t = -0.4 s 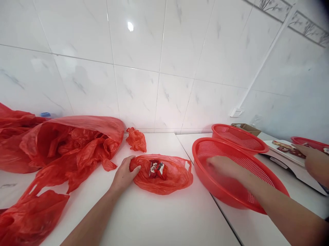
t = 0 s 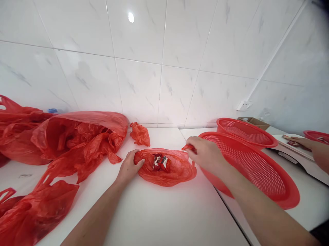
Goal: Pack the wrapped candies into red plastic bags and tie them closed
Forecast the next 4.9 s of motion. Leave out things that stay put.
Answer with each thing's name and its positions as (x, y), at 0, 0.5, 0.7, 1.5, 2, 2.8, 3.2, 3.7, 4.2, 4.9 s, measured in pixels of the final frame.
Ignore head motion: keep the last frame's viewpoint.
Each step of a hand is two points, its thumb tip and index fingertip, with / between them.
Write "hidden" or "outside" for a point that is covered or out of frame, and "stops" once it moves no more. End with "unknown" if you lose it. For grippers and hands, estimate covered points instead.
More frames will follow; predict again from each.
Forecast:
red plastic bag: (166, 168) (165, 168) (164, 167) (163, 146) (164, 155) (156, 168) (158, 173) (160, 177) stops
red wrapped candy: (187, 148) (174, 167) (174, 167) hidden hidden hidden hidden hidden hidden hidden
left hand: (142, 159)/(139, 150) (141, 157)/(137, 150) (139, 157)/(136, 152) (132, 114)/(128, 108) (147, 162)/(140, 138) unknown
right hand: (190, 148)/(189, 150) (187, 157)/(190, 154) (193, 157)/(193, 160) (200, 113)/(201, 113) (183, 156)/(188, 132) (171, 140)/(163, 148) (160, 150)/(154, 146) (160, 149)/(161, 155) (167, 145)/(157, 149) (161, 154)/(158, 154)

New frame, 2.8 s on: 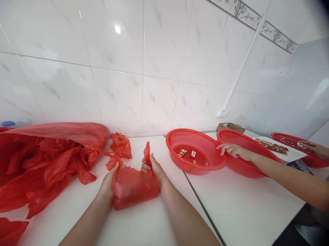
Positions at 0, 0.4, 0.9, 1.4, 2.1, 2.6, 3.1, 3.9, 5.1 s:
red plastic bag: (135, 186) (137, 191) (139, 196) (138, 195) (138, 196) (138, 195) (140, 181) (104, 215) hidden
right hand: (152, 152)/(144, 161) (139, 165)/(134, 160) (140, 162)/(142, 169) (147, 158)/(136, 163) (142, 168)/(139, 167) (147, 161)/(142, 162) (153, 158)/(150, 160) (143, 170)/(141, 170) (142, 170)/(140, 170)

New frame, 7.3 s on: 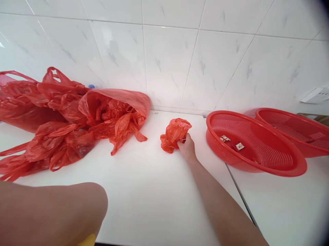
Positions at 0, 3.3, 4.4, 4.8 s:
red plastic bag: (175, 135) (167, 130) (174, 134) (177, 132)

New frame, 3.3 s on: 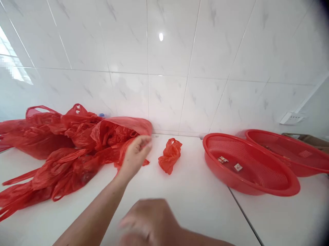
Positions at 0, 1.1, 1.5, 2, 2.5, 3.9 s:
red plastic bag: (170, 156) (176, 158) (179, 157) (175, 160) (168, 165) (175, 171)
left hand: (149, 148)/(149, 142) (157, 154)/(155, 159) (160, 159)/(161, 158) (152, 154)/(151, 154) (172, 171)/(176, 174) unknown

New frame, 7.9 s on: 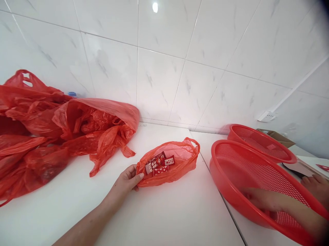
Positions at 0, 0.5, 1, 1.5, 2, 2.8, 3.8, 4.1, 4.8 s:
red plastic bag: (169, 164) (167, 163) (168, 164) (164, 166) (162, 162) (172, 148) (157, 150) (160, 155) (162, 172)
left hand: (144, 173)/(146, 170) (144, 173)/(145, 171) (144, 174)/(145, 172) (144, 174)/(145, 172) (142, 162)/(142, 162) (140, 108)/(137, 111) (143, 153)/(116, 142) (152, 152)/(146, 141) (146, 151)/(142, 155)

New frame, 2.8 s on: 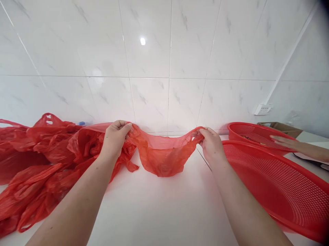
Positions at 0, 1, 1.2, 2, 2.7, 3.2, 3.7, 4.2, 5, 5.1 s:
red plastic bag: (164, 154) (156, 159) (159, 163) (163, 179) (167, 188) (167, 187) (166, 187) (167, 188) (172, 184) (172, 183)
left hand: (133, 125)/(132, 128) (143, 164)/(120, 158) (151, 161)/(146, 153) (147, 162)/(144, 167) unknown
right hand: (198, 132)/(196, 133) (171, 148)/(180, 136) (166, 149)/(167, 144) (169, 158)/(170, 163) (163, 161)/(162, 165) (163, 164)/(161, 165) (163, 170)/(163, 162) (167, 167)/(166, 168) (171, 164)/(170, 161) (174, 161)/(173, 158)

